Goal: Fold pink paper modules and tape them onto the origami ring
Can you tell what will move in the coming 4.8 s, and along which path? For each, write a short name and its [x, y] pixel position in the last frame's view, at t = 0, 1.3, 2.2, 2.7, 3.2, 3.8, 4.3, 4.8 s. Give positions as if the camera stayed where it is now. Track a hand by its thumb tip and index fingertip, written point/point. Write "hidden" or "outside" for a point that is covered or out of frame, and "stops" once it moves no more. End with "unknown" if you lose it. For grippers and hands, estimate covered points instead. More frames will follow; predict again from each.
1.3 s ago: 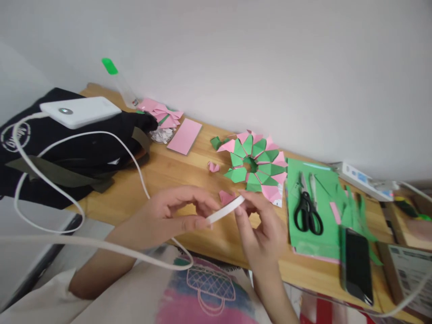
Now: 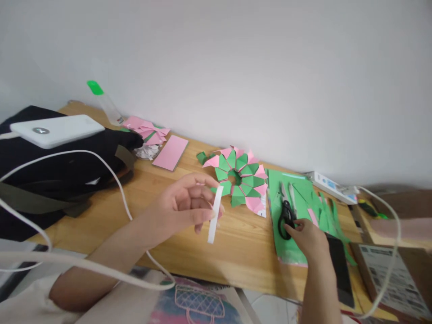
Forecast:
roll of white double-sided tape: [215, 215] [221, 206] [220, 219] [219, 218] [217, 223] [158, 171] [152, 179] [152, 179]
small white piece of tape: hidden hidden hidden [241, 195] [229, 192] [231, 209] [233, 217] [228, 230]
left hand: [216, 213]/[216, 189] [227, 204]/[233, 185] [231, 211]/[245, 192] [232, 212]/[246, 193] [213, 215]/[226, 191] [173, 180]/[175, 171] [231, 223]/[234, 221] [226, 234]/[229, 231]

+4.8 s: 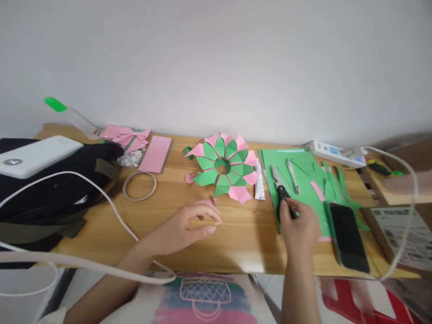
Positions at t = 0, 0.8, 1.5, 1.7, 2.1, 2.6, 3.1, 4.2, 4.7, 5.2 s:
black-handled scissors: [282, 193] [288, 184] [282, 186] stops
green and pink origami ring: [222, 167] [222, 167] [222, 168] [220, 176] [222, 181] [223, 177] [224, 179] [222, 185] stops
folded pink paper module: [212, 202] [212, 202] [212, 202] [212, 202] [213, 201] [213, 201] [209, 199] [178, 194] stops
small white piece of tape: [219, 222] [207, 202] [220, 217] [219, 220] [220, 214] [220, 206] [221, 200] [240, 225] stops
left hand: [216, 227]/[221, 224] [208, 203]/[207, 201] [220, 217]/[222, 215] [218, 222]/[220, 220] [215, 220]/[221, 215] [202, 205]/[209, 199] [208, 210]/[220, 204] [238, 217]/[233, 223] [242, 219]/[239, 227] [239, 219]/[237, 230]
right hand: [279, 202]/[279, 199] [289, 198]/[294, 196] [236, 190]/[229, 189] [242, 199]/[233, 196] [245, 204]/[236, 199] [245, 200]/[237, 195] [244, 200]/[236, 195] [247, 214]/[238, 208] [247, 216]/[239, 211] [246, 218]/[237, 213]

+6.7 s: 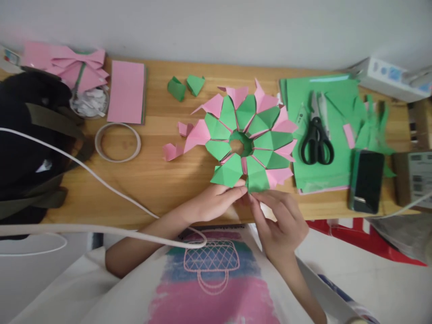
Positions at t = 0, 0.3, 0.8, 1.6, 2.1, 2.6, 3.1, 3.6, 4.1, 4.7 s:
green and pink origami ring: [242, 144] [242, 143] [242, 143] [243, 142] [243, 141] [243, 140] [243, 137] stops
left hand: [248, 186]/[240, 200] [251, 185]/[245, 197] [253, 182]/[249, 191] [258, 185]/[258, 198] [258, 183]/[255, 191] [255, 183]/[252, 191] [257, 175]/[252, 182] [257, 174]/[257, 179] [254, 173]/[257, 182] [257, 170]/[258, 182]
right hand: [254, 199]/[254, 196] [256, 196]/[256, 195] [252, 195]/[254, 194] [260, 190]/[268, 191] [262, 196]/[264, 191] [260, 191]/[260, 194] [259, 190]/[259, 187] [260, 184]/[262, 186] [262, 181]/[264, 182] [262, 180]/[267, 178]

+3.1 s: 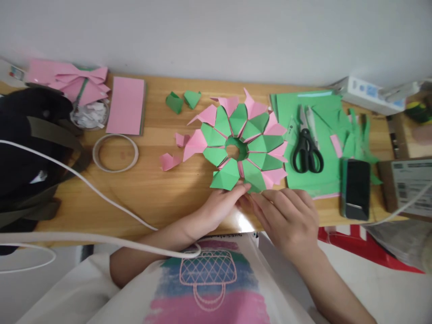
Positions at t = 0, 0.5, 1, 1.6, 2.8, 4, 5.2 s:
small white piece of tape: hidden hidden hidden hidden [261, 192] [248, 179] [242, 180]
left hand: [250, 185]/[246, 191] [251, 184]/[251, 189] [248, 183]/[250, 191] [250, 180]/[252, 191] [252, 182]/[255, 194] [247, 181]/[249, 188] [247, 186]/[244, 194]
right hand: [252, 199]/[252, 197] [254, 193]/[255, 195] [255, 190]/[257, 192] [256, 189]/[260, 187] [262, 201]/[262, 204] [249, 181]/[252, 182] [245, 180]/[247, 184]

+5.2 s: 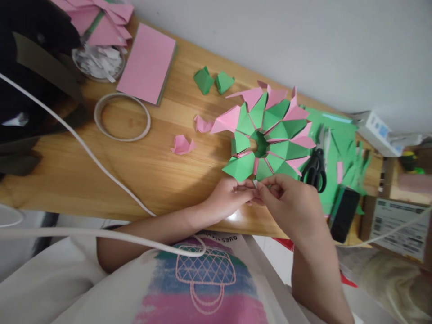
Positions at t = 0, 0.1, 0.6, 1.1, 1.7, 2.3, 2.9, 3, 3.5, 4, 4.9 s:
folded pink paper module: [183, 145] [183, 145] [183, 145] [183, 145] [183, 145] [183, 145] [183, 145] [183, 145] [183, 145] [183, 145] [195, 157]
small white piece of tape: [256, 184] [255, 184] [257, 185] [259, 187] [257, 190] [255, 193] [254, 192] [255, 191] [253, 186] [251, 182] [248, 184]
left hand: [265, 192]/[260, 199] [263, 193]/[262, 199] [257, 181]/[262, 190] [260, 182]/[251, 194] [261, 187]/[248, 190] [259, 189]/[252, 181] [258, 191]/[253, 188] [259, 192]/[252, 187] [254, 190]/[252, 195] [175, 163]/[175, 160] [196, 162]/[196, 162]
right hand: [261, 186]/[260, 190] [260, 186]/[261, 189] [260, 186]/[266, 191] [259, 197]/[252, 205] [258, 192]/[252, 204] [263, 199]/[263, 195] [262, 196]/[262, 189] [262, 195]/[260, 189] [264, 187]/[257, 184] [263, 185]/[249, 179] [260, 186]/[246, 184]

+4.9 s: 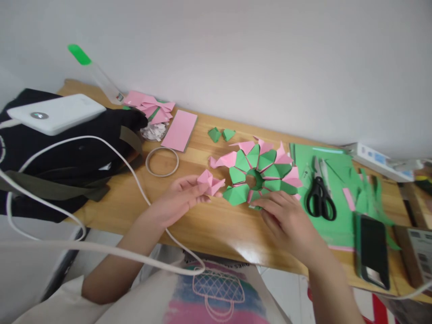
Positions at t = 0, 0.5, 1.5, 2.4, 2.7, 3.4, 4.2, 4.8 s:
folded pink paper module: [211, 184] [227, 189] [229, 201] [245, 198] [245, 206] [243, 213] [240, 221] hidden
small white piece of tape: [252, 207] [252, 205] [253, 204] [256, 199] [254, 201] [251, 208] [245, 218] hidden
left hand: [211, 186]/[211, 187] [230, 203]/[227, 197] [232, 201]/[235, 196] [243, 196]/[254, 189] [241, 204]/[252, 200] unknown
right hand: [262, 208]/[251, 207] [262, 209]/[251, 206] [260, 206]/[251, 204] [266, 202]/[256, 200] [269, 210]/[261, 202] [262, 215]/[255, 208] [254, 228]/[252, 229] [253, 224]/[252, 229]

